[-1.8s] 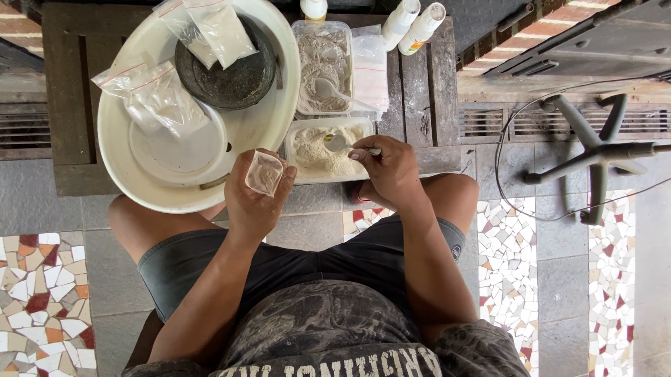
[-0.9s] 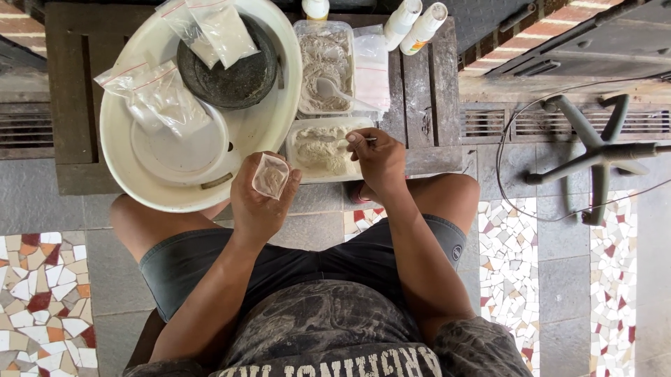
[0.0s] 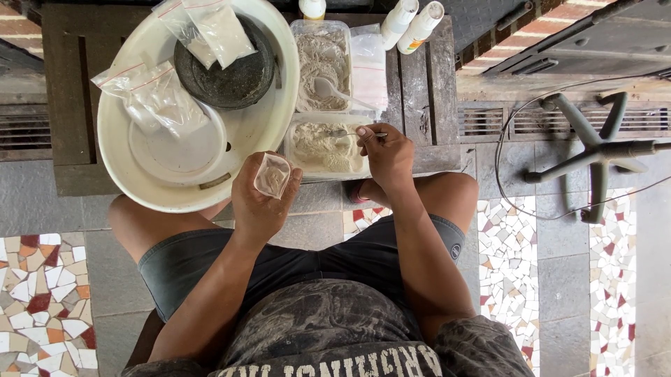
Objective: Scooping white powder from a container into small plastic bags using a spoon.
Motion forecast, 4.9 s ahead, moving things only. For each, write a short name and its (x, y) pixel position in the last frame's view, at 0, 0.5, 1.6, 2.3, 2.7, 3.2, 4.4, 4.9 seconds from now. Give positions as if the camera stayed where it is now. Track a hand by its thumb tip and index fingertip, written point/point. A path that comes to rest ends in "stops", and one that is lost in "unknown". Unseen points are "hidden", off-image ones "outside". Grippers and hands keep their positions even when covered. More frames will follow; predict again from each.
metal spoon: (356, 134) (357, 136) (353, 138) (373, 139) (378, 154) (348, 176) (373, 137) (378, 139)
small clear zip bag of powder: (273, 176) (274, 176) (275, 177) (286, 173) (306, 161) (326, 161) (289, 167) (294, 169)
left hand: (298, 170)/(280, 166) (300, 170)/(284, 164) (302, 173)/(284, 162) (309, 170)/(294, 164) (318, 161)/(304, 155) (335, 159)/(321, 156) (312, 166)/(289, 157) (315, 169)/(295, 158)
right hand: (359, 126)/(359, 137) (358, 130)/(358, 139) (358, 134)/(355, 141) (398, 127)/(379, 141) (416, 140)/(394, 155) (345, 176)/(342, 178) (389, 132)/(379, 138) (398, 130)/(386, 141)

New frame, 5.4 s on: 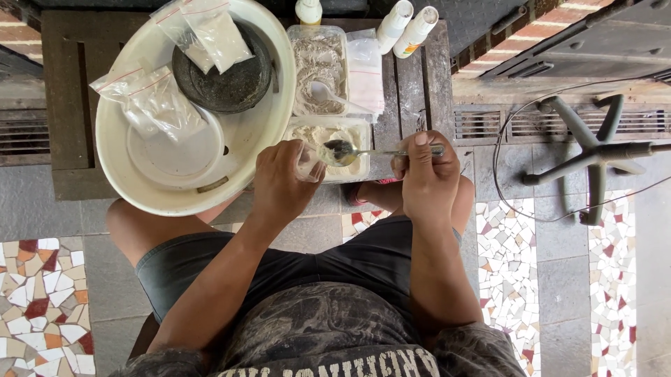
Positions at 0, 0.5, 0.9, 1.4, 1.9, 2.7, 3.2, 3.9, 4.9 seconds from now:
metal spoon: (383, 152) (364, 158) (364, 145) (364, 151) hidden hidden (364, 156) stops
small clear zip bag of powder: (309, 163) (311, 160) (303, 161) (309, 160) (318, 155) (336, 145) (310, 174) (301, 176) (303, 173)
left hand: (321, 163)/(307, 161) (322, 160)/(307, 156) (318, 161)/(299, 148) (324, 159)/(305, 152) (328, 163)/(308, 155) (313, 167)/(323, 161) (300, 172)/(319, 168) (290, 170)/(305, 169) (291, 156)/(314, 155)
right hand: (426, 134)/(402, 151) (366, 164)/(367, 162) (380, 142)/(370, 146) (376, 154)/(377, 149) (314, 185)/(319, 155) (343, 152)/(344, 158) (314, 188)/(316, 190) (309, 193)/(310, 191) (304, 193)/(307, 190)

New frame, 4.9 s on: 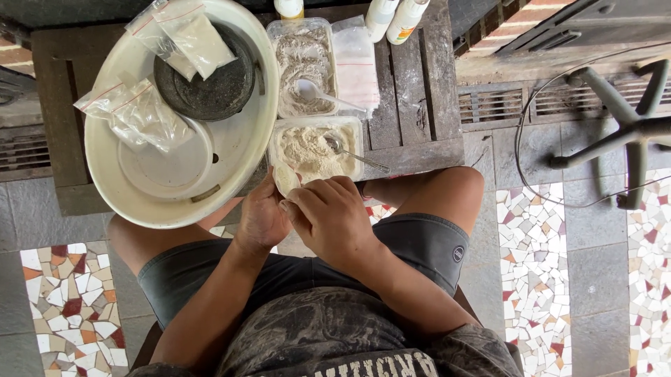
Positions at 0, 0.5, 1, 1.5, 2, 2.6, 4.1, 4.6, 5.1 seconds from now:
metal spoon: (356, 156) (356, 156) (356, 156) (356, 156) (359, 155) (340, 138) (384, 141) (363, 162) (350, 167)
left hand: (276, 162)/(300, 159) (271, 164)/(292, 156) (256, 158)/(285, 166) (260, 162)/(280, 165) (263, 164)/(276, 171) (266, 166)/(279, 172) (263, 162)/(284, 166) (260, 161)/(278, 166) (261, 160)/(277, 167)
right hand: (285, 203)/(289, 199) (298, 192)/(300, 190) (298, 202)/(295, 199) (354, 156)/(381, 128) (373, 165)/(378, 155) (347, 141)/(341, 138) (430, 128)/(403, 136) (412, 143)/(387, 155) (388, 151)/(368, 162)

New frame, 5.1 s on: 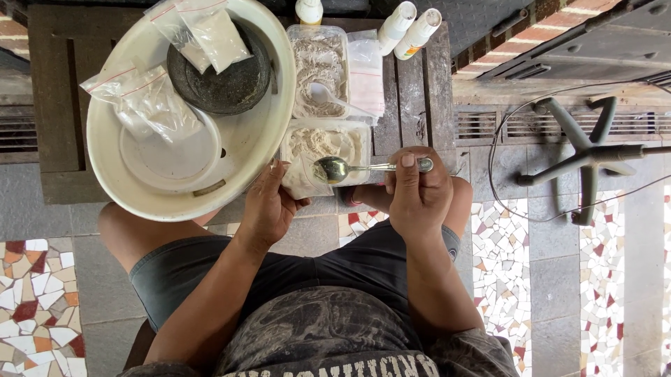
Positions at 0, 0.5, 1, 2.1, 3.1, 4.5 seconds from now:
metal spoon: (373, 168) (338, 185) (381, 152) (352, 149) (358, 146) (360, 146)
small clear zip bag of powder: (306, 178) (308, 179) (302, 176) (304, 177) (288, 189) (284, 188)
right hand: (412, 155)/(390, 164) (336, 182)/(331, 186) (418, 150)/(396, 153) (363, 146)/(358, 147) (374, 143)/(368, 143) (375, 145)/(371, 144)

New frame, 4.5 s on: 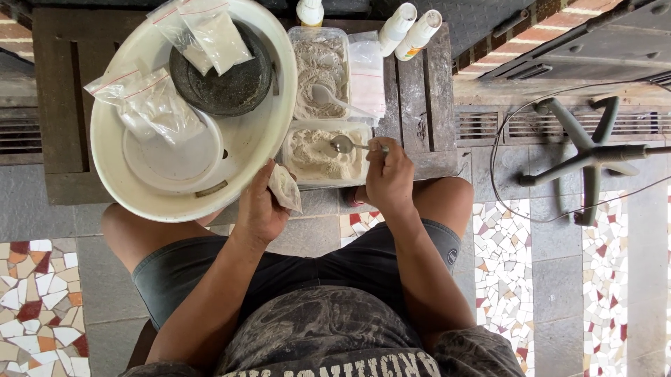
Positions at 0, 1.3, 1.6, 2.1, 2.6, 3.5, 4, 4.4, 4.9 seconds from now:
metal spoon: (361, 147) (395, 146) (396, 158) (381, 162) (356, 176) (376, 180) (346, 159) (332, 173) (324, 165)
small clear zip bag of powder: (285, 188) (309, 179) (311, 178) (312, 179) (313, 178) (317, 193) (309, 225) (307, 226) (306, 220)
left hand: (270, 157)/(278, 167) (282, 166)/(294, 172) (280, 165)/(294, 169) (282, 166)/(296, 170) (284, 168)/(300, 168) (294, 175)/(310, 180) (308, 195)/(316, 213) (306, 200)/(319, 208) (302, 195)/(319, 196)
right hand: (376, 146)/(372, 144) (436, 137)/(417, 141) (443, 144)/(422, 152) (421, 148)/(401, 157) (374, 175)/(367, 184) (414, 170)/(395, 180) (370, 152)/(359, 157) (327, 172)/(325, 174) (344, 163)/(340, 168)

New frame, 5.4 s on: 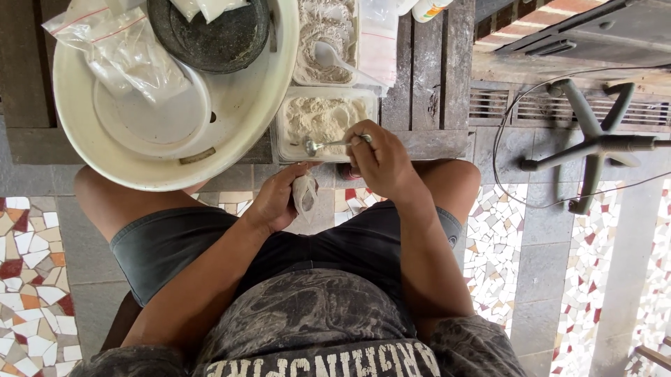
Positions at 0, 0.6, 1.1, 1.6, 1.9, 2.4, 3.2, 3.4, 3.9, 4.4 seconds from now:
metal spoon: (337, 142) (366, 132) (373, 136) (361, 125) (311, 122) (328, 100) (370, 104) stops
right hand: (358, 140)/(345, 143) (392, 123)/(378, 128) (393, 124)/(381, 130) (383, 115)/(369, 119) (324, 113)/(318, 116) (335, 102)/(341, 99) (384, 105)/(387, 110) (383, 109)/(387, 115) (377, 111)/(385, 115) (377, 104)/(377, 106)

